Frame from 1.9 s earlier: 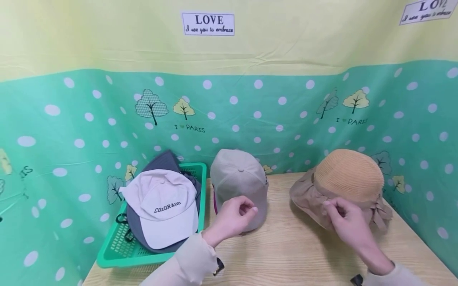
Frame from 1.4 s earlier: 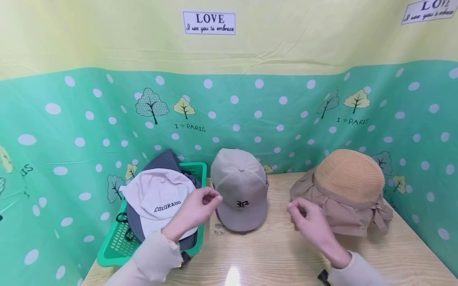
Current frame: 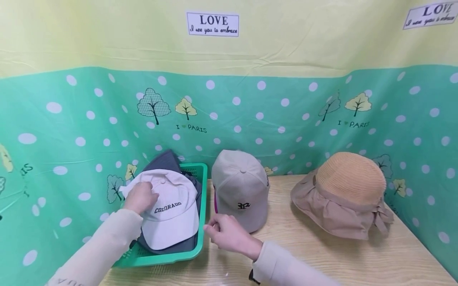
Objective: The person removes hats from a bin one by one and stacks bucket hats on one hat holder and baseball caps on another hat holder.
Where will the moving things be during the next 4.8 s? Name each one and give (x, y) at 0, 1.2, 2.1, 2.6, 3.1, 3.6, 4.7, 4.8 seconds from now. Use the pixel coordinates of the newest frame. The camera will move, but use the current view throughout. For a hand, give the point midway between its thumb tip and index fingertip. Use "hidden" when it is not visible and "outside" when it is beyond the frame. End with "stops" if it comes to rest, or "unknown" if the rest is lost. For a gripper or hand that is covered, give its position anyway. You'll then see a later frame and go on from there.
white COLORADO baseball cap: (165, 206) (166, 205) (164, 193) (176, 206) (182, 207) (190, 199) (234, 153) (235, 150)
left hand: (149, 193) (145, 193) (142, 177) (148, 182) (140, 194) (156, 207) (199, 147) (201, 144)
right hand: (202, 232) (196, 237) (198, 229) (203, 216) (209, 206) (219, 200) (263, 139) (264, 137)

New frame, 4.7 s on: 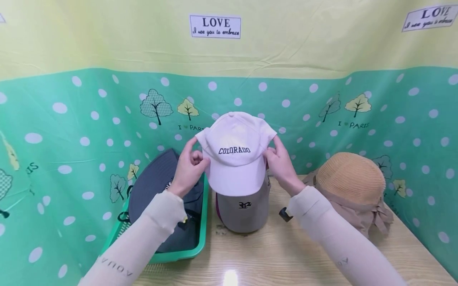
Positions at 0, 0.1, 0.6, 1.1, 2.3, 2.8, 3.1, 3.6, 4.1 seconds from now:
white COLORADO baseball cap: (235, 153) (236, 149) (241, 160) (244, 172) (242, 192) stops
left hand: (201, 147) (203, 144) (214, 158) (217, 174) (219, 209) (219, 211) (219, 214) (225, 228) (222, 227)
right hand: (264, 139) (265, 137) (264, 155) (269, 175) (265, 198) (263, 199) (265, 200) (266, 214) (260, 222)

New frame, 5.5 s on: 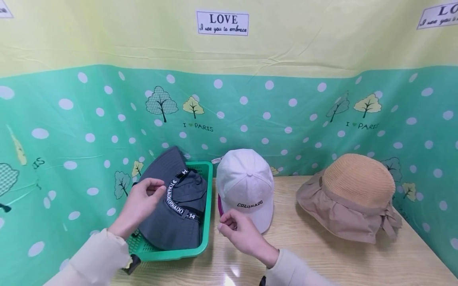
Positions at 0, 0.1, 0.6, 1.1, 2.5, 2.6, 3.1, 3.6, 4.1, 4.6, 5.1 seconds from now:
dark gray bucket hat with lettered band: (172, 200) (172, 200) (172, 200) (172, 200) (169, 197) (169, 197) (170, 196) (174, 197) (170, 192) (161, 184) (173, 177)
left hand: (159, 186) (157, 183) (147, 175) (140, 183) (134, 187) (135, 191) (139, 195) (150, 194) (144, 183) (142, 181) (164, 187)
right hand: (216, 227) (213, 227) (205, 229) (202, 232) (201, 233) (201, 232) (201, 233) (201, 236) (202, 237) (204, 220) (196, 194)

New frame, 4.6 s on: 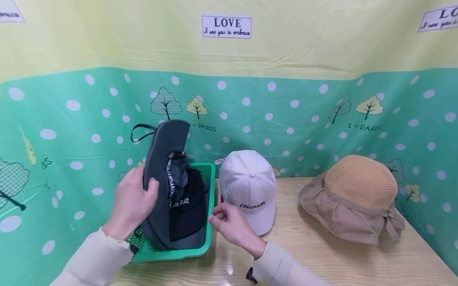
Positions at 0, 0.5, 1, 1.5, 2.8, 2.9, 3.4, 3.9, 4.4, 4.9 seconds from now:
dark gray bucket hat with lettered band: (166, 181) (178, 175) (176, 185) (177, 185) (179, 201) (179, 200) (175, 201) (173, 200) (173, 200) (174, 170)
left hand: (147, 178) (169, 185) (186, 201) (203, 199) (146, 165) (144, 164) (124, 166) (115, 172) (118, 167) (117, 142)
right hand: (207, 218) (200, 192) (203, 181) (207, 186) (221, 206) (222, 207) (227, 212) (231, 216) (229, 214) (225, 199)

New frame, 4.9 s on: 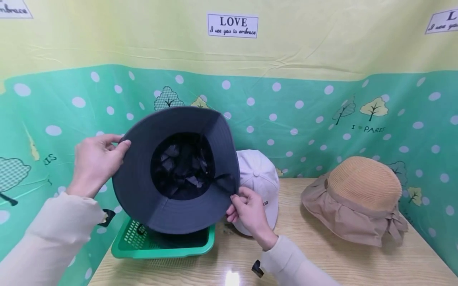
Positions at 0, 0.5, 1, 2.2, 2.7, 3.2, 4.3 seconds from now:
dark gray bucket hat with lettered band: (179, 169) (181, 164) (186, 167) (177, 204) (174, 208) (169, 209) (223, 192)
left hand: (123, 141) (126, 153) (118, 179) (121, 207) (114, 210) (115, 207) (162, 185)
right hand: (228, 199) (219, 200) (221, 196) (215, 203) (213, 206) (213, 202) (271, 184)

